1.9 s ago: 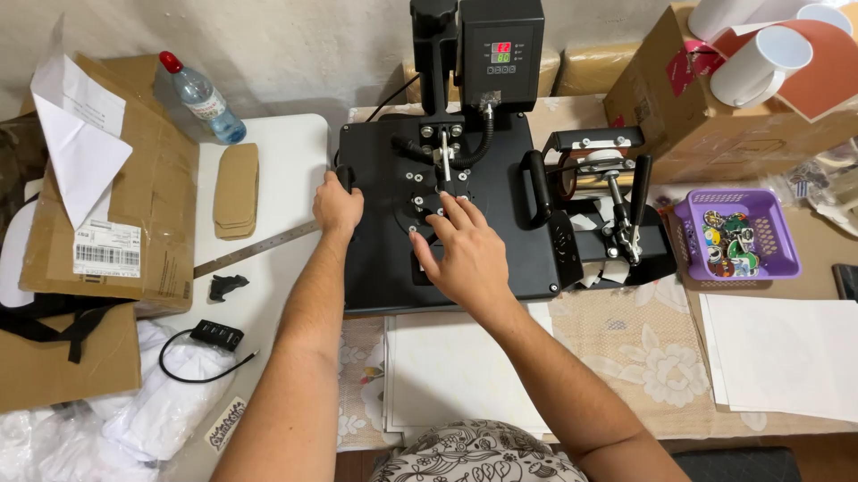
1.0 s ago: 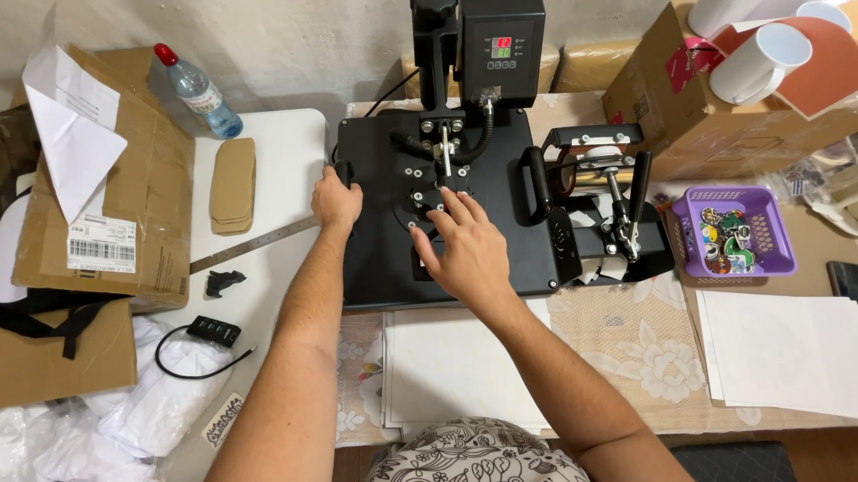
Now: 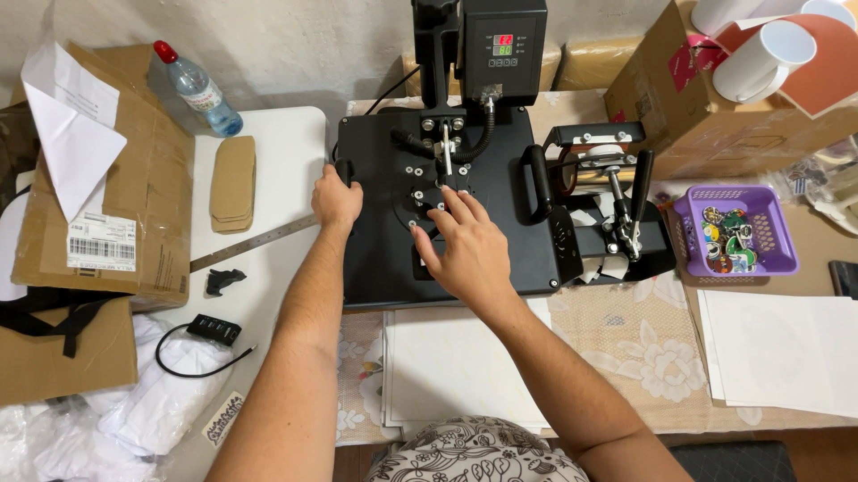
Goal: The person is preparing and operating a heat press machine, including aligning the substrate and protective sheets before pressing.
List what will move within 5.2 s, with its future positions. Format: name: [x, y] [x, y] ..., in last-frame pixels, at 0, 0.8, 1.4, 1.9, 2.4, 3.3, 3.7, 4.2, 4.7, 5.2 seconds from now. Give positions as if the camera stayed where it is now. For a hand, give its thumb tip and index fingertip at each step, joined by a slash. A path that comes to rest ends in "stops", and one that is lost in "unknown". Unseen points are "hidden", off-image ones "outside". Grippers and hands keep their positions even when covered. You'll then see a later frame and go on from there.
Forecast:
left hand: [350, 186]/[337, 179] [352, 186]/[338, 178] [385, 194]/[367, 185] [446, 272]/[444, 254] unknown
right hand: [417, 229]/[432, 214] [417, 228]/[432, 213] [420, 225]/[434, 213] [423, 230]/[438, 211] [421, 228]/[436, 217] [444, 219]/[461, 182] stops

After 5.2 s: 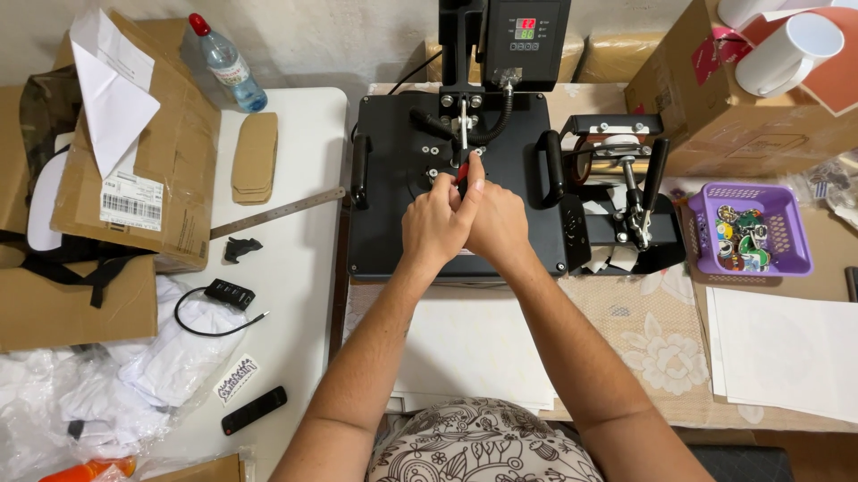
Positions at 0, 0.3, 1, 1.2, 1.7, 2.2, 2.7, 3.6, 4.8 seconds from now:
left hand: [483, 185]/[458, 186] [484, 184]/[457, 187] [479, 180]/[458, 186] [477, 177]/[459, 186] [464, 174]/[458, 186] [462, 178]/[460, 191] [377, 172]/[350, 149] [369, 164]/[353, 157] [366, 162]/[355, 158]
right hand: [452, 192]/[475, 158] [451, 191]/[474, 158] [456, 208]/[473, 173] [461, 208]/[464, 185] [449, 241]/[464, 240] [436, 242]/[458, 244] [447, 243]/[454, 235] [447, 241]/[457, 232] [441, 221]/[437, 184]

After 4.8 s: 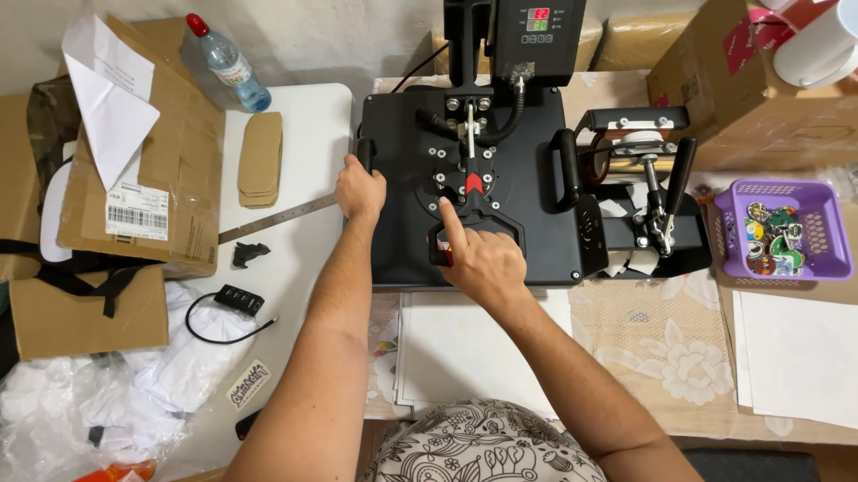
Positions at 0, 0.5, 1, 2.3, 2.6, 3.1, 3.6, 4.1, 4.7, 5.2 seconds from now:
left hand: [370, 171]/[358, 167] [369, 171]/[356, 155] [376, 173]/[359, 138] [370, 163]/[358, 153] stops

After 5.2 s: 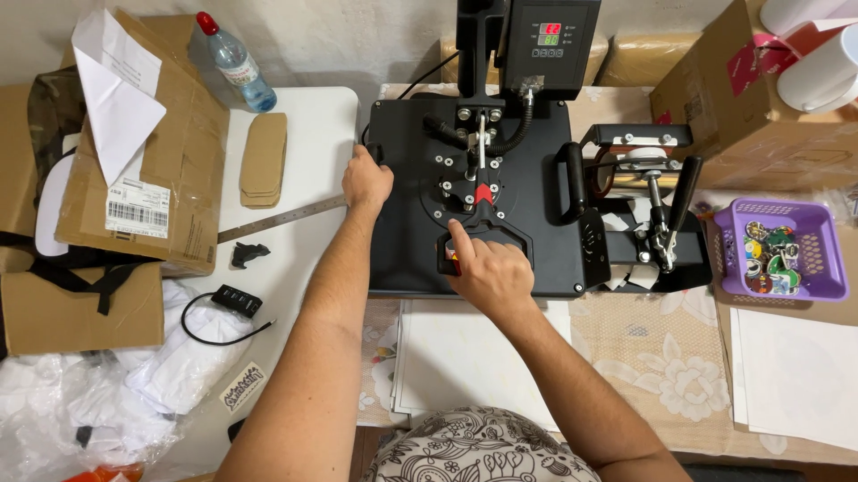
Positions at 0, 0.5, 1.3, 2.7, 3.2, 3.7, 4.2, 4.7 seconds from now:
left hand: [379, 168]/[364, 157] [384, 175]/[365, 166] [382, 174]/[361, 151] [380, 167]/[355, 143] stops
right hand: [452, 251]/[454, 225] [457, 254]/[453, 227] [433, 287]/[448, 251] unknown

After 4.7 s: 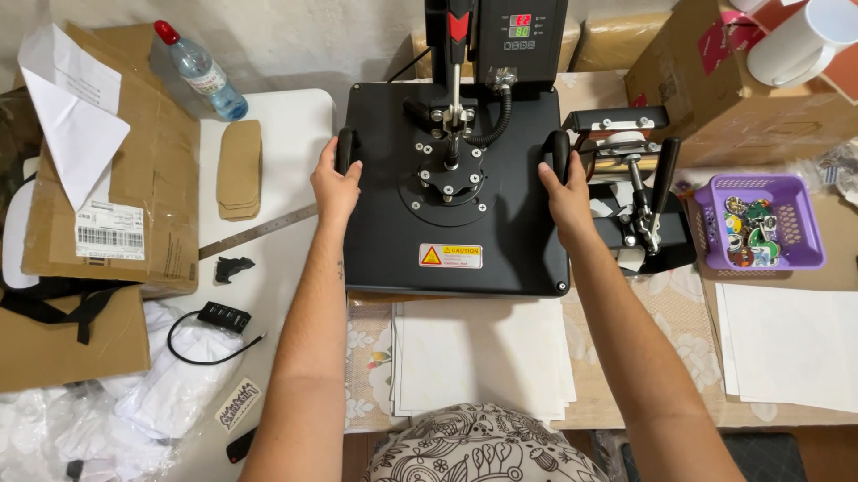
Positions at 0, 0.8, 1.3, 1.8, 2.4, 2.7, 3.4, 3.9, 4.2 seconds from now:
black heat press head with lever: [453, 182] [427, 185] [380, 167] [326, 124] [316, 96] [317, 98] [334, 133] stops
brown glossy protective sheet: [375, 297] [375, 297] [375, 297] [375, 297] [375, 297] [375, 297] [446, 205] [444, 208] [448, 211]
left hand: [357, 164]/[333, 140] [540, 215]/[524, 172] [468, 234]/[468, 203] [351, 210]/[365, 187] [305, 162]/[310, 148] [300, 159]/[306, 144] [345, 213]/[336, 216] stops
right hand: [544, 161]/[576, 152] [544, 150]/[534, 167] [433, 204]/[470, 209] [341, 213]/[380, 191] [293, 193]/[326, 157] [346, 201]/[345, 165] [546, 196]/[554, 184] [545, 184]/[551, 184] [551, 184]/[554, 185]

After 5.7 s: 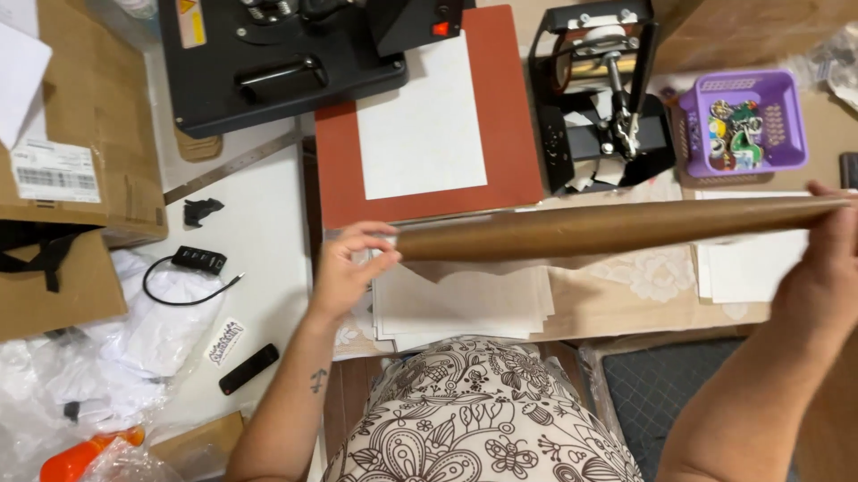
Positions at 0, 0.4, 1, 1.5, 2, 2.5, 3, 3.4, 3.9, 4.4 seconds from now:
brown glossy protective sheet: [603, 233] [754, 262] [612, 226] [584, 210] stops
white transfer paper sheet: [420, 118] [420, 118] [420, 118] [420, 118] [420, 118] [392, 127] [380, 127] [369, 169] [376, 228] [796, 163]
left hand: [400, 255]/[396, 252] [532, 336]/[533, 334] [473, 293]/[477, 293] [440, 255]/[441, 249] [310, 172]/[307, 173] [312, 168]/[316, 177] [312, 182]/[311, 188] [308, 244]/[306, 248] [312, 319]/[317, 317] [453, 245]/[458, 242]
right hand: [829, 200]/[821, 195] outside [578, 106]/[573, 111] [586, 133]/[578, 127] [503, 103]/[493, 126] [471, 99]/[461, 127] [446, 109]/[438, 136] [451, 151]/[452, 172] [436, 192]/[433, 192] [834, 230]/[841, 222]

